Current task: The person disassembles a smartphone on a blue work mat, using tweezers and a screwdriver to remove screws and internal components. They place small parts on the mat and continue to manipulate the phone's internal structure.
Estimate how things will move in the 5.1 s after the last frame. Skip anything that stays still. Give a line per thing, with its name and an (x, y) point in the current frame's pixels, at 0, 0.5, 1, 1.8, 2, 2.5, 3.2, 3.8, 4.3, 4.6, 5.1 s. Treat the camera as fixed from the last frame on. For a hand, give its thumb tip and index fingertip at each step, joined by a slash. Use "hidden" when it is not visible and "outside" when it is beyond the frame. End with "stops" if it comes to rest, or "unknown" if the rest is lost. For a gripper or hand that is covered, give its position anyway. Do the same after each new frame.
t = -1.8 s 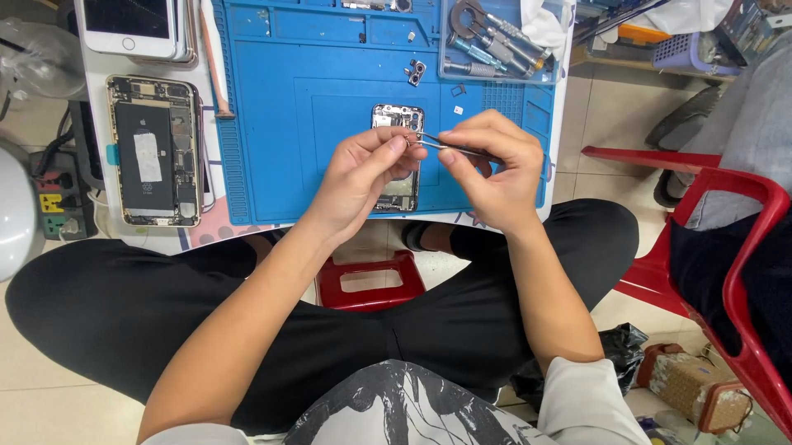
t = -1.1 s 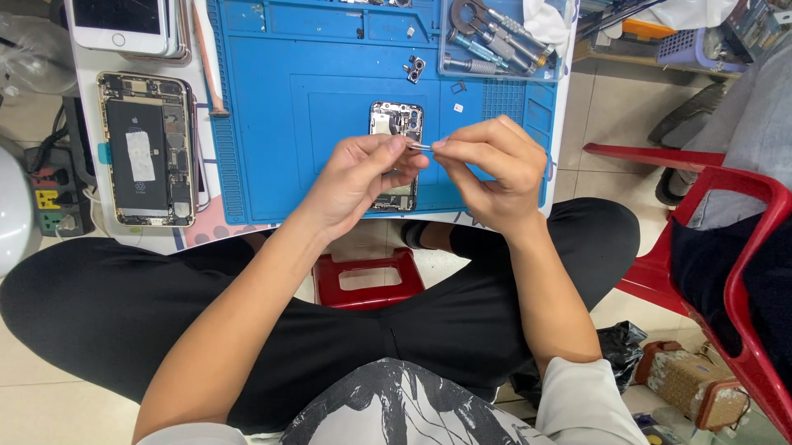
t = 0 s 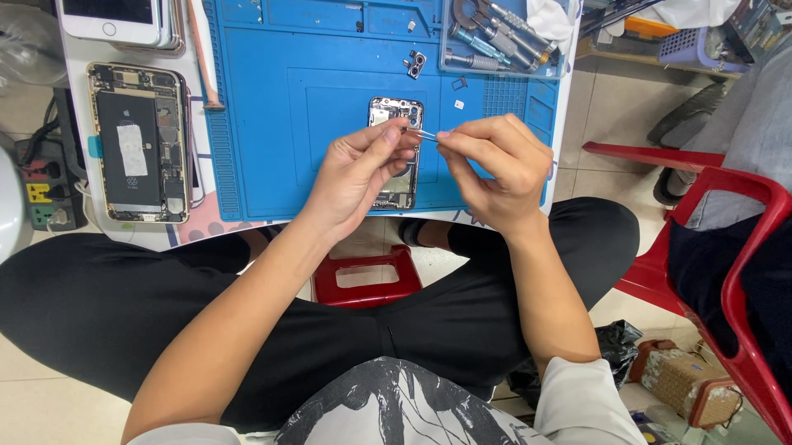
curved metal tweezers: (445, 141) (460, 117) (445, 118) (445, 115) (445, 115) (444, 114) (443, 114) (443, 110) (444, 110) stops
left hand: (394, 133)/(407, 118) (389, 133)/(391, 108) (393, 156)/(391, 117) (399, 145)/(397, 110) (398, 146)/(397, 111) (399, 145)/(398, 110) (399, 146)/(397, 110) (399, 146)/(398, 108) (398, 145)/(397, 109) stops
right hand: (445, 133)/(435, 143) (457, 109)/(445, 111) (437, 114)/(428, 111) (437, 114)/(433, 113) (436, 114)/(434, 114) (438, 112)/(432, 113) (437, 112)/(432, 113) (439, 109)/(433, 108) (439, 109)/(434, 110) stops

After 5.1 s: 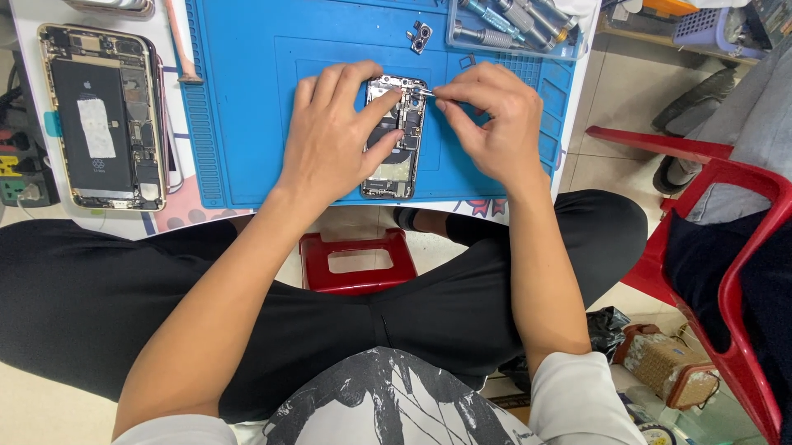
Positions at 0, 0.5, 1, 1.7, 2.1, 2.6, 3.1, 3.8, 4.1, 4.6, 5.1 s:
curved metal tweezers: (450, 98) (455, 98) (483, 57) (483, 49) (430, 30) (429, 30) (416, 51) (411, 53) (412, 55) (405, 63) (414, 56)
left hand: (399, 129)/(395, 92) (397, 129)/(394, 92) (398, 128)/(393, 93) (399, 131)/(394, 86) (398, 131)/(394, 89) (400, 133)/(392, 88) (339, 62)/(341, 43) (337, 61)/(343, 46) (336, 61)/(349, 52) (334, 60)/(349, 52) (353, 68)/(345, 47)
right hand: (441, 94)/(435, 96) (442, 93)/(438, 92) (498, 70)/(496, 57) (462, 44)/(447, 41) (406, 22)/(405, 33) (406, 21)/(403, 34) (395, 50)/(393, 42) (387, 50)/(387, 49) (386, 53)/(387, 52) (377, 58)/(377, 61) (390, 53)/(385, 53)

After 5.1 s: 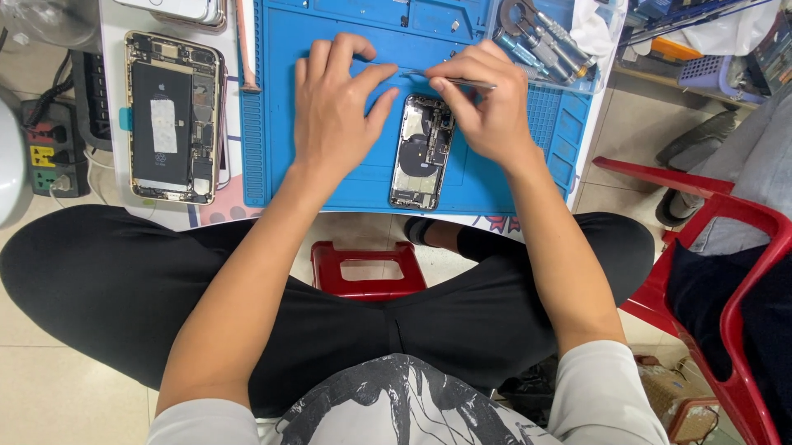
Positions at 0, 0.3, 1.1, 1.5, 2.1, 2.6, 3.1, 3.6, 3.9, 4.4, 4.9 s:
curved metal tweezers: (455, 80) (497, 112) (528, 200) (519, 141) (500, 134) (498, 135) (499, 133) (538, 135) (548, 162) (555, 142) (555, 142)
left hand: (396, 87)/(391, 68) (421, 95)/(432, 97) (458, 165)/(465, 156) (447, 166)/(430, 108) (445, 161)/(431, 112) (445, 162)/(430, 111) (445, 160)/(430, 111) (445, 159)/(429, 111) (444, 160)/(429, 112) stops
right hand: (435, 76)/(429, 76) (468, 96)/(455, 96) (505, 173)/(496, 168) (496, 127)/(486, 124) (473, 130)/(463, 126) (471, 129)/(464, 125) (473, 127)/(464, 124) (517, 127)/(509, 121) (507, 169)/(534, 140) (576, 47)/(578, 40) (571, 64)/(574, 53)

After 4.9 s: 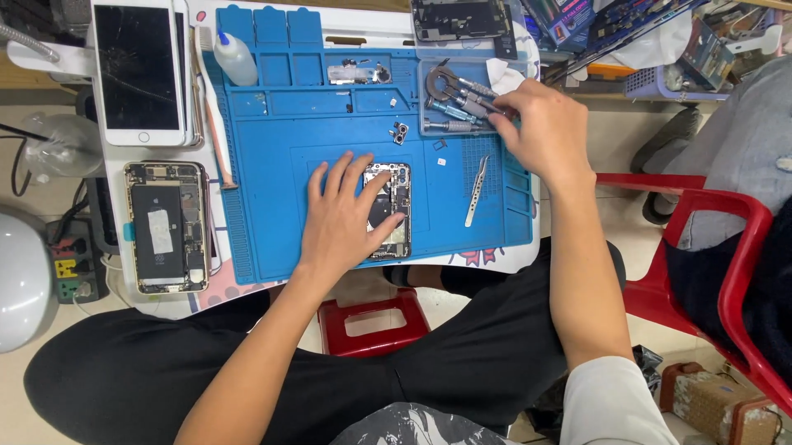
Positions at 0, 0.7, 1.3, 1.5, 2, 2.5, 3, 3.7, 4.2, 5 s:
silver precision screwdriver: (483, 93) (491, 96) (514, 95) (503, 157) (465, 178) (427, 179) (426, 177) (412, 181) (406, 165) (398, 176)
right hand: (497, 115)/(497, 107) (511, 96)/(510, 97) (533, 96)/(537, 96) (526, 129)/(525, 128) (456, 169)/(467, 190) (416, 174)/(418, 174) (422, 175)/(418, 170) (404, 173)/(405, 174) (393, 167)/(417, 146) (390, 171)/(410, 160)

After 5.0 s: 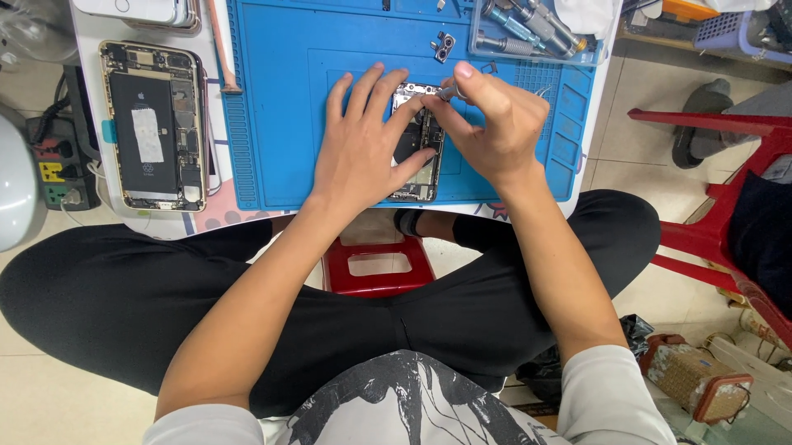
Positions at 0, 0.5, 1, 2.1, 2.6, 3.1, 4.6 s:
silver precision screwdriver: (450, 90) (453, 85) (461, 97) (446, 109) (451, 108) (453, 100) outside
right hand: (428, 91)/(464, 74) (457, 88)/(456, 72) (448, 87)/(464, 84) (440, 97)/(441, 93) (441, 98)/(443, 94) (443, 91)/(448, 87) (607, 6)/(619, 3)

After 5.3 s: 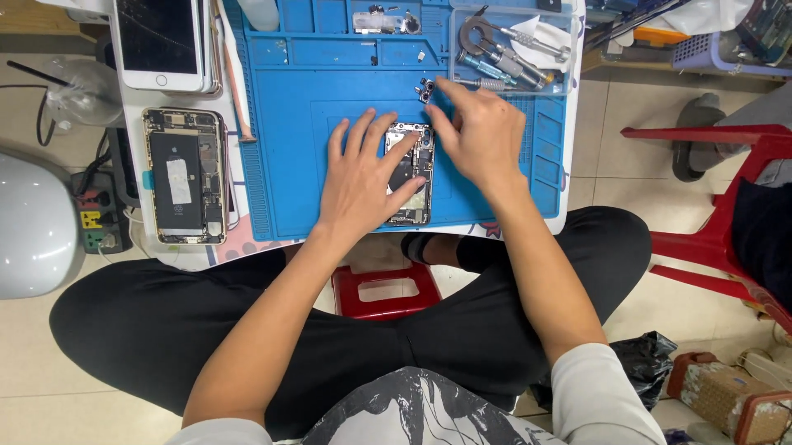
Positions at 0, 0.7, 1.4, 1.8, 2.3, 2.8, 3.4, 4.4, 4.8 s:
dual-lens camera module: (426, 90) (427, 101) (440, 127) (408, 147) (402, 135) (400, 132) (400, 134) (416, 138) (427, 151)
left hand: (424, 175)/(415, 135) (424, 175)/(415, 133) (421, 175)/(414, 132) (411, 157)/(402, 147) (398, 145)/(393, 137) (400, 143)/(393, 135) (401, 143)/(393, 136) (410, 146)/(416, 145) (420, 162)/(429, 169)
right hand: (431, 105)/(436, 83) (428, 107)/(431, 101) (449, 130)/(451, 122) (418, 148)/(417, 141) (446, 95)/(442, 88) (428, 87)/(423, 70) (427, 89)/(424, 77) (425, 143)/(423, 129) (437, 145)/(432, 141)

